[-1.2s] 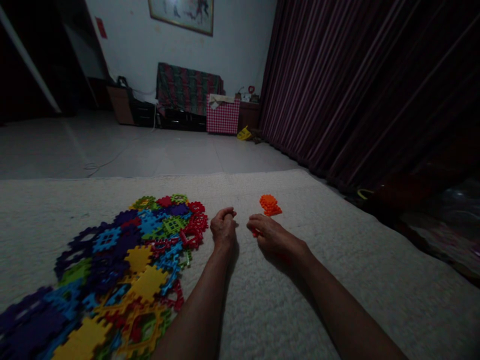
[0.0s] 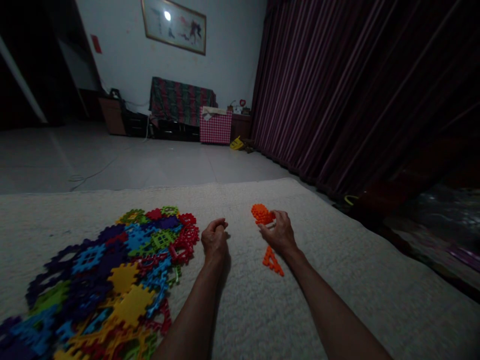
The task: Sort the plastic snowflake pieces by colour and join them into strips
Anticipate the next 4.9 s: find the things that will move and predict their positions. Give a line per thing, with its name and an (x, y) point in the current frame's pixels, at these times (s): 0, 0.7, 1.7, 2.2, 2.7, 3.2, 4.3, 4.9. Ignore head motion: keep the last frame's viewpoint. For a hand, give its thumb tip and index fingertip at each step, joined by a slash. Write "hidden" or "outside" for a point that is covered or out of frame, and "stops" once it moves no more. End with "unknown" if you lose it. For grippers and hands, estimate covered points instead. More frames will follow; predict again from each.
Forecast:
orange triangular piece: (271, 261) (271, 261) (273, 248) (268, 221) stops
right hand: (261, 224)/(269, 213) (273, 221)/(276, 216) (274, 258)/(269, 237) (261, 224)/(270, 213) (261, 225)/(270, 213) (248, 237)/(242, 233) (244, 249)/(240, 246) (200, 241)/(192, 229)

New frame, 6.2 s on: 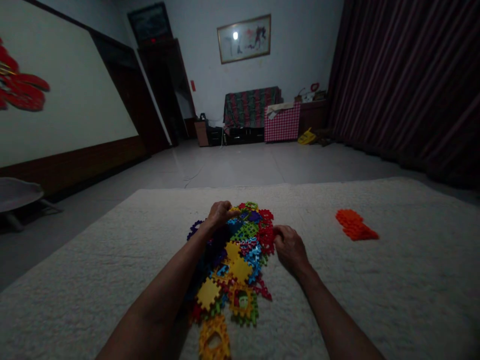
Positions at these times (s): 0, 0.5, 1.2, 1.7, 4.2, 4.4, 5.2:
small yellow openwork piece: (233, 211) (219, 235) (215, 259) hidden hidden hidden hidden
yellow square frame piece: (241, 299) (241, 299) (237, 296) hidden (211, 273) (211, 270) hidden
solid yellow square piece: (208, 293) (208, 293) hidden hidden hidden hidden (226, 268)
left hand: (239, 212)/(231, 213) (228, 235)/(219, 243) (220, 261)/(213, 269) (222, 260)/(223, 264) (206, 264)/(205, 264) unknown
right hand: (280, 236)/(272, 230) (281, 250)/(275, 240) (240, 314)/(233, 289) (247, 291)/(240, 284) (220, 281)/(216, 268) (219, 282)/(215, 269) (228, 272)/(235, 256)

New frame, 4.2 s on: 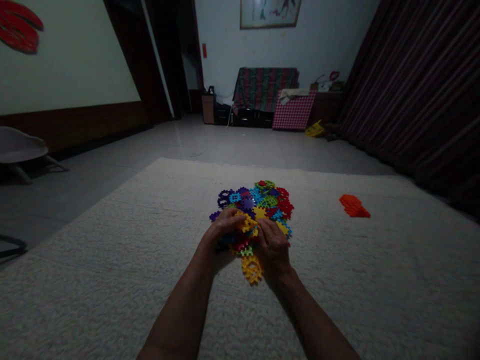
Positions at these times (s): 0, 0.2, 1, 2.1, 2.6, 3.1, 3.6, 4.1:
solid yellow square piece: (281, 228) (281, 228) hidden (268, 227) (297, 232) (346, 238) (347, 242) (347, 242)
solid yellow square piece: hidden hidden (262, 221) (259, 220) (297, 227) (335, 233) stops
right hand: (260, 229)/(255, 221) (257, 230)/(253, 222) (263, 224)/(265, 216) (278, 219)/(274, 217) (299, 228)/(295, 228) (352, 235)/(354, 227) (284, 228)/(278, 222) (268, 225)/(268, 219)

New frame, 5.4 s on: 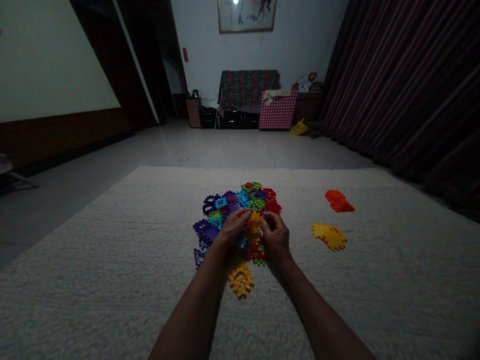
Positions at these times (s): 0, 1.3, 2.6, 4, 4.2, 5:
small solid yellow piece: (254, 221) (251, 219) (218, 225) (231, 229) (239, 235) (235, 231)
yellow square piece with round hole: (241, 279) (241, 279) (219, 267) (243, 276) stops
right hand: (262, 220)/(262, 216) (261, 219)/(261, 218) (226, 270)/(220, 265) (250, 243)/(247, 238) (249, 243)/(247, 237) (257, 255)/(251, 251)

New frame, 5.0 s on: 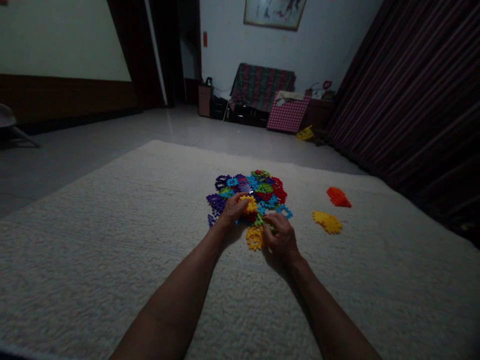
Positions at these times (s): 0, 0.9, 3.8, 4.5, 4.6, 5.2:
small solid yellow piece: (248, 203) (263, 215) (291, 219) (342, 217) hidden hidden
yellow square piece with round hole: (255, 238) (270, 219) (291, 223) (349, 239) (355, 241) (355, 241)
right hand: (266, 225)/(261, 222) (278, 218)/(279, 219) (297, 214)/(289, 213) (344, 210)/(346, 204) (337, 208)/(337, 201) (278, 189)/(280, 182)

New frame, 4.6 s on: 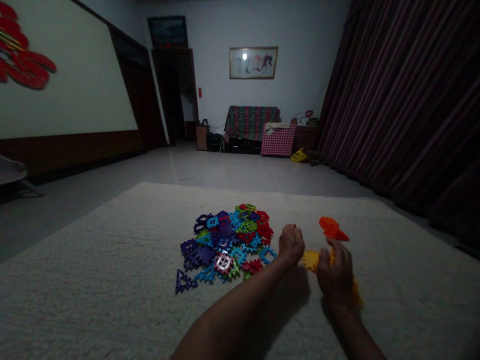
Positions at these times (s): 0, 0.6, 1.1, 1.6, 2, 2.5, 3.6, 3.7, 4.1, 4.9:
solid yellow square piece: (311, 260) (311, 260) (311, 260) (311, 260) (311, 260) (311, 260) (311, 260) (311, 260) (325, 268) hidden
yellow square piece with round hole: (356, 295) (356, 295) (356, 295) (356, 295) (356, 295) (356, 295) (342, 285) (341, 284) (335, 280) (342, 295)
yellow toothed piece: hidden hidden (254, 213) (260, 216) (266, 218) (299, 244) (330, 265) (329, 265) (330, 264) (325, 265)
left hand: (297, 229)/(300, 227) (256, 210)/(255, 209) (245, 213)/(238, 219) (257, 218)/(254, 216) (262, 222)/(266, 210) (277, 255)/(278, 238) (284, 264)/(281, 261) (285, 258)/(284, 256) (319, 252)/(322, 251) (309, 241)/(311, 234)
right hand: (324, 249)/(324, 239) (263, 225)/(265, 216) (268, 221)/(269, 232) (269, 221)/(266, 229) (270, 218)/(267, 218) (306, 240)/(304, 237) (346, 266)/(346, 261) (341, 266)/(342, 261) (341, 269)/(339, 262) (321, 246)/(327, 248)

